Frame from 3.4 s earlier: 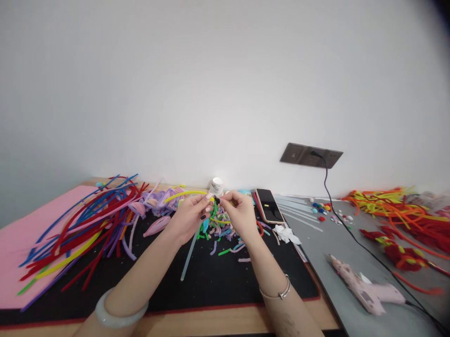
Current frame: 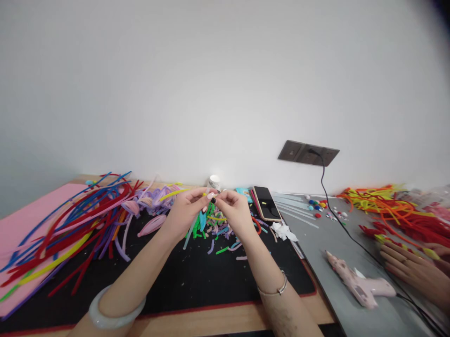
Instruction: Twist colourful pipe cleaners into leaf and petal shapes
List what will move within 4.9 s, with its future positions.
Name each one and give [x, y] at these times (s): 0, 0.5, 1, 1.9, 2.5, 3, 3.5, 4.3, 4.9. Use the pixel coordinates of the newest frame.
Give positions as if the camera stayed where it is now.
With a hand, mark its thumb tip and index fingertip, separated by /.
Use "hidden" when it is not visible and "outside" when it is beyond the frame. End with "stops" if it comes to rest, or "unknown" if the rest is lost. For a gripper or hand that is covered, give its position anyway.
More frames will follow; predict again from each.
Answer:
translucent glue stick: [195, 223] [196, 226] [198, 223] [198, 230] [195, 230] [199, 222] [195, 227] [203, 234] [195, 244]
left hand: [215, 194]/[217, 192] [215, 195]/[214, 194] [220, 200]/[221, 194] [211, 190]/[215, 196] [212, 191]/[215, 192] [212, 190]/[215, 194] [212, 191]/[210, 196] [208, 189]/[209, 199] [209, 197]/[211, 204]
right hand: [213, 198]/[215, 203] [212, 198]/[215, 203] [213, 200]/[218, 205] [215, 199]/[216, 201] [215, 198]/[216, 203] [214, 199]/[216, 203] [213, 201]/[215, 204] [209, 202]/[211, 204] [205, 208]/[203, 213]

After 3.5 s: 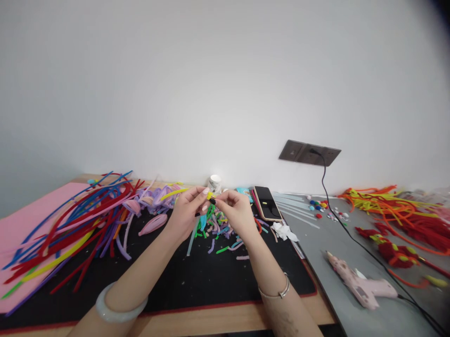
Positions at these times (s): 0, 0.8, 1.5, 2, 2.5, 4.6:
short yellow pipe cleaner: [210, 196] [208, 197] [205, 201] [200, 206] [203, 206] [218, 199]
translucent glue stick: [196, 227] [204, 233] [196, 243] [191, 247] [205, 254] [199, 230]
left hand: [213, 190]/[211, 195] [209, 188]/[210, 198] [209, 196]/[212, 204] [206, 199]/[202, 213] unknown
right hand: [213, 200]/[215, 203] [210, 201]/[211, 203] [206, 208]/[204, 212] [203, 213]/[206, 222] [205, 213]/[207, 220] [214, 202]/[216, 204]

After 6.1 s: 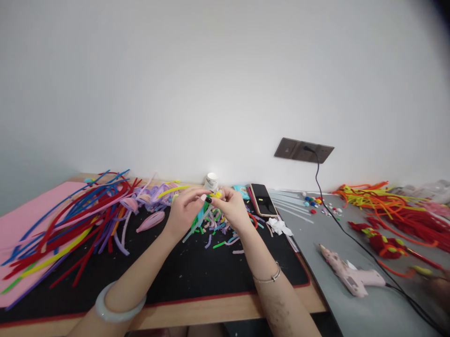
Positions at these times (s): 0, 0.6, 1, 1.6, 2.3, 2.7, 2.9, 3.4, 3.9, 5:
short yellow pipe cleaner: [216, 196] [213, 193] [211, 198] [211, 196] [202, 198] [203, 197] [207, 195] [202, 199] [202, 195] [201, 192]
translucent glue stick: [196, 222] [198, 220] [204, 234] [207, 229] [189, 232] [193, 237] [199, 231] [195, 235] [197, 226] [196, 230]
left hand: [207, 196]/[212, 195] [215, 189]/[216, 192] [220, 192]/[218, 197] [211, 193]/[213, 190] stops
right hand: [209, 199]/[221, 202] [210, 197]/[214, 201] [210, 203]/[211, 206] [206, 202]/[216, 205] [200, 210]/[201, 210] [199, 206]/[200, 211] [201, 204]/[208, 208] [198, 211]/[202, 213] stops

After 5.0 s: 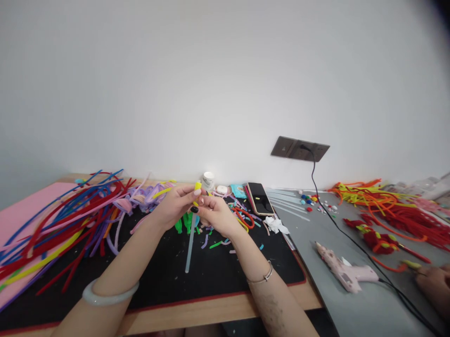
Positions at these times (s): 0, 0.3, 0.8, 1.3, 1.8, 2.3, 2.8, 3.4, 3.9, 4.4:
short yellow pipe cleaner: [197, 192] [198, 192] [196, 191] [195, 192] [197, 189] [198, 190] [189, 197] [185, 208] stops
translucent glue stick: [192, 231] [194, 231] [197, 232] [189, 241] [196, 234] [201, 234] [207, 203] [202, 209] stops
left hand: [204, 191]/[205, 196] [202, 191]/[206, 195] [202, 190]/[205, 192] [200, 187]/[205, 193] [201, 187]/[206, 188] [200, 187]/[203, 188] [197, 200]/[193, 191] [196, 212]/[195, 195] [194, 212]/[195, 213] [195, 213]/[194, 201]
right hand: [192, 209]/[200, 212] [192, 211]/[195, 217] [191, 210]/[199, 213] [192, 211]/[191, 217] [193, 206]/[199, 212] [196, 205]/[200, 212] [209, 207]/[208, 212] [208, 211]/[206, 214] [206, 210]/[206, 214] [207, 210]/[209, 216]

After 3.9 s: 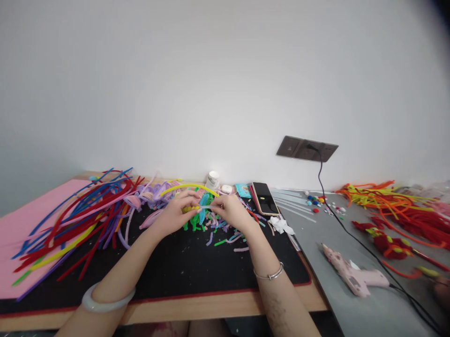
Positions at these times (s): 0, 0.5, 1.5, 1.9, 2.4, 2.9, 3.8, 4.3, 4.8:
short yellow pipe cleaner: [189, 208] [189, 205] [188, 204] [187, 203] [197, 214] [206, 215] [205, 211] [205, 210] [202, 213]
translucent glue stick: [206, 208] [207, 207] [232, 196] hidden hidden hidden hidden hidden hidden
left hand: [200, 209]/[201, 210] [201, 211]/[199, 199] unknown
right hand: [211, 209]/[211, 212] [212, 208]/[214, 214] [237, 200]/[240, 207] [232, 195]/[229, 193] [206, 209]/[201, 206] [215, 204]/[211, 204] [211, 207]/[206, 208] [208, 207]/[202, 211] [209, 208]/[208, 215]

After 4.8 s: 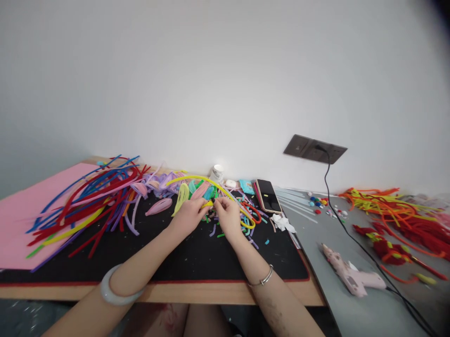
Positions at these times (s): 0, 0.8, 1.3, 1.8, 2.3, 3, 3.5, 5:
short yellow pipe cleaner: [207, 205] [212, 202] [214, 199] [209, 199] [209, 203] [204, 193] [203, 195] [194, 186]
left hand: [212, 207]/[208, 212] [214, 210]/[213, 203] [211, 203]/[215, 198] [209, 204]/[211, 195] [208, 205]/[212, 200] [207, 197]/[208, 187] [207, 199]/[208, 191] [193, 189]/[193, 185]
right hand: [215, 200]/[213, 207] [218, 197]/[216, 201] [220, 196]/[217, 195] [217, 199]/[213, 195] [215, 200]/[212, 199] [223, 194]/[218, 191] [224, 195]/[218, 194] [220, 196]/[219, 194]

